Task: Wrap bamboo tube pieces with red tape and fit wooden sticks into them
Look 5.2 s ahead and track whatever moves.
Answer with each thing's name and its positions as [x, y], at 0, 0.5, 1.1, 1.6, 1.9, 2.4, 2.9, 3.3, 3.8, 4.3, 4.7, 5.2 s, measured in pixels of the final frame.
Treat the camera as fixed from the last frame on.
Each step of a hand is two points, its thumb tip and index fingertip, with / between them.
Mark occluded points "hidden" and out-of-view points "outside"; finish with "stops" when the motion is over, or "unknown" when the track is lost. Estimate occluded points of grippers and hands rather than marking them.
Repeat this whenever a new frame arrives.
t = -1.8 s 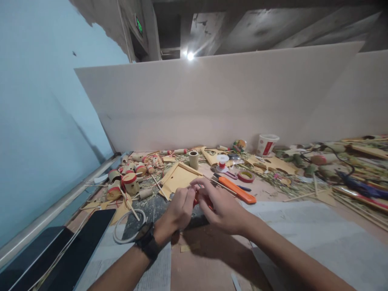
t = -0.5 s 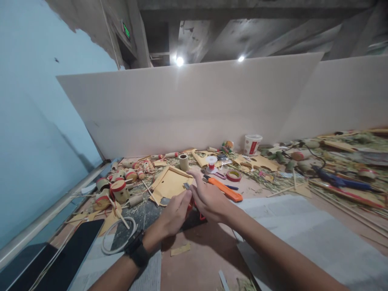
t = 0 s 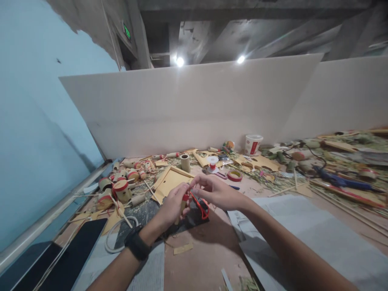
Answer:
bamboo tube with red tape: [184, 202] [185, 203] [187, 204] [189, 205] [188, 207] [188, 207] [191, 206] [188, 203] [192, 209] [185, 203] stops
left hand: [190, 183]/[191, 194] [186, 182]/[195, 199] [191, 184]/[195, 202] [191, 186]/[194, 205] [189, 186]/[194, 210] [189, 185]/[195, 207] [198, 190]/[196, 203] [188, 183]/[196, 199] [189, 186]/[201, 210] [182, 182]/[194, 201] stops
right hand: [191, 190]/[191, 191] [192, 195]/[194, 202] [192, 190]/[187, 184] [192, 194]/[185, 185] [190, 201]/[182, 189] [191, 191]/[185, 184] [194, 182]/[190, 182] [192, 185]/[188, 183] [196, 186]/[188, 186] [190, 192]/[186, 189] [188, 195]/[184, 191] [188, 197]/[189, 202]

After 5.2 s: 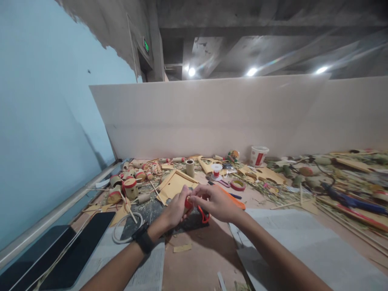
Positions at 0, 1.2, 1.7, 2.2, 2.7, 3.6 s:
bamboo tube with red tape: [188, 205] [189, 206] [188, 216] [176, 196] [176, 197] [179, 218]
right hand: [191, 198]/[191, 203] [190, 195]/[187, 191] [196, 189]/[193, 185] [183, 203]/[186, 210] [173, 225]/[177, 235] [194, 199]/[190, 199]

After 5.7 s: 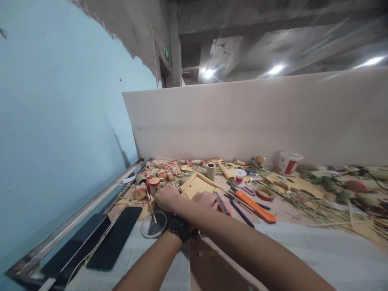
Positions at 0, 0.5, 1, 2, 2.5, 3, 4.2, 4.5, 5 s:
thin wooden stick: hidden hidden hidden hidden hidden hidden [239, 231] [239, 231] [224, 196]
right hand: [159, 200]/[161, 201] [163, 201]/[164, 199] [176, 177]/[176, 181] [186, 169]/[187, 166] [189, 174]/[190, 170] [189, 172]/[190, 168] [228, 188]/[228, 196] [229, 189]/[231, 196] [239, 192]/[239, 198]

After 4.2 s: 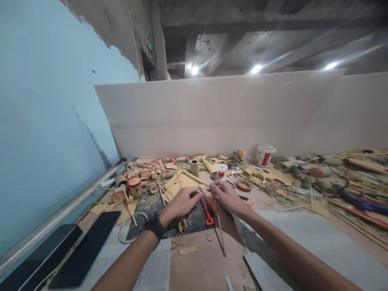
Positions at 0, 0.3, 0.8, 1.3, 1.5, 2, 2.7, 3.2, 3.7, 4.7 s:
orange utility knife: [247, 205] [247, 205] [247, 205] [247, 205] [247, 205] [247, 205] [225, 190] [229, 190] [220, 177] [214, 179]
thin wooden stick: [219, 222] [219, 222] [205, 190] [181, 175] [168, 164] [177, 167] [191, 173] [197, 178] [194, 178] [193, 178]
left hand: [204, 193]/[202, 202] [207, 195]/[205, 202] [204, 190]/[200, 202] [185, 177]/[187, 185] [172, 168]/[176, 173] [189, 177]/[190, 185] [193, 177]/[195, 182] [196, 183]/[195, 191] [195, 178]/[194, 188] [194, 177]/[199, 182]
right hand: [209, 183]/[210, 190] [210, 183]/[212, 190] [219, 186]/[220, 191] [224, 188]/[227, 193] [229, 172]/[228, 176] [224, 170]/[220, 179] [223, 209]/[226, 202] [230, 194]/[236, 195] [220, 180]/[214, 182] [216, 183]/[217, 194]

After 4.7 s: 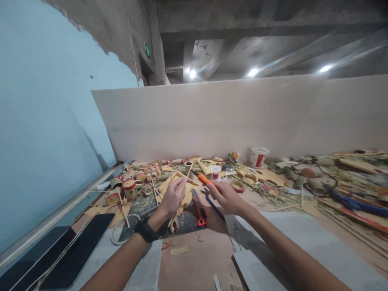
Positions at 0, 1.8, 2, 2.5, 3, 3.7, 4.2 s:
red and black utility knife: [199, 209] [208, 179] [199, 178] [201, 181] [197, 184] [200, 181] [196, 182]
orange utility knife: [206, 180] [235, 203] stops
right hand: [207, 185]/[209, 195] [204, 189]/[201, 186] [201, 192]/[196, 189] [203, 188]/[197, 178] [200, 193]/[193, 183] [203, 188]/[199, 187] [201, 190]/[197, 190]

